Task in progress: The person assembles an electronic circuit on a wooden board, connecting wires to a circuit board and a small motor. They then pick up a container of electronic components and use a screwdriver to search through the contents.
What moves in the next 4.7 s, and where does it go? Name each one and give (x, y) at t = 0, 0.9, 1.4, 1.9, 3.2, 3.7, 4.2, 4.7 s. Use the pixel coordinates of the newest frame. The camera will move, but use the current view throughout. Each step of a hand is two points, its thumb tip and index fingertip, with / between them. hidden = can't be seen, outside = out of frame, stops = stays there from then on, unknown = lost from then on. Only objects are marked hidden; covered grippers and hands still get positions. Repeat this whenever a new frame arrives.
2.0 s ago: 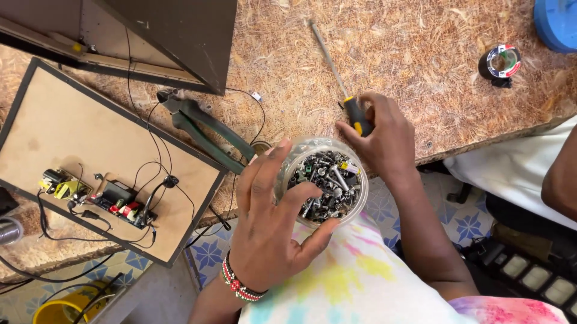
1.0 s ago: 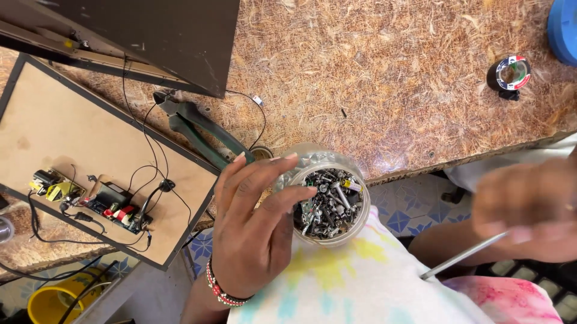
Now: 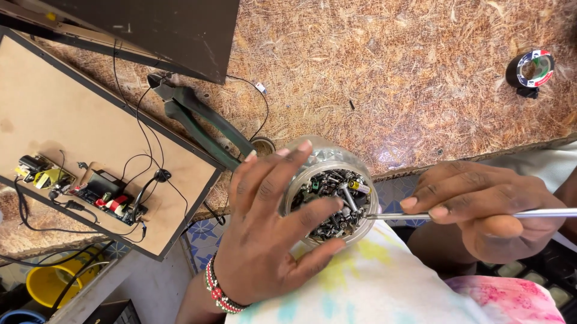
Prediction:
screwdriver with black and yellow handle: (527, 213) (491, 265) (508, 273) (526, 256) (512, 256) (503, 260) (510, 260) (483, 275)
left hand: (347, 242)/(336, 204) (357, 227)/(352, 203) (362, 234)/(354, 221) (335, 235)/(310, 194) (311, 224)/(309, 216) (314, 211)/(318, 205) (317, 261)/(308, 248) (331, 242)/(310, 226)
right hand: (506, 227)/(439, 217) (429, 270)/(388, 238) (447, 285)/(403, 245) (513, 273)/(456, 233) (504, 271)/(441, 230) (485, 272)/(434, 234) (506, 276)/(440, 236) (426, 280)/(386, 243)

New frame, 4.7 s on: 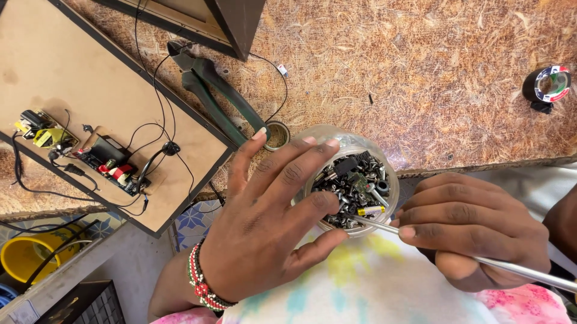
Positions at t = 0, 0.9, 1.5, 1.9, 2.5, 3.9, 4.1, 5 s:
screwdriver with black and yellow handle: (509, 266) (543, 254) (557, 281) (556, 284) (553, 280) (540, 277) (539, 282) (539, 282)
left hand: (349, 226)/(330, 207) (281, 207)/(283, 202) (371, 219)/(339, 219) (374, 201)/(349, 192) (369, 206)/(356, 182) (312, 203)/(323, 168) (330, 200)/(326, 157) (327, 232)/(310, 194)
right hand: (449, 268)/(405, 232) (544, 259)/(470, 234) (555, 293)/(473, 252) (554, 299)/(472, 255) (549, 294)/(466, 250) (552, 299)/(464, 251) (548, 305)/(460, 254) (548, 304)/(460, 255)

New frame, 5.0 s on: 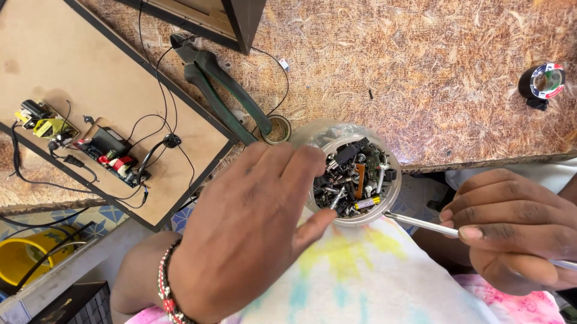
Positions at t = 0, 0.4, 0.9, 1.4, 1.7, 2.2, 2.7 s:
left hand: (329, 217)/(314, 176) (360, 225)/(322, 225) (360, 233)/(322, 178) (364, 268)/(328, 201) (367, 282)/(344, 188) (334, 259)/(317, 173) (355, 268)/(326, 180)
right hand: (551, 278)/(462, 239) (552, 281)/(463, 241) (550, 279)/(458, 239) (548, 277)/(462, 238) (532, 264)/(458, 237) (550, 279)/(462, 237) (545, 283)/(458, 239)

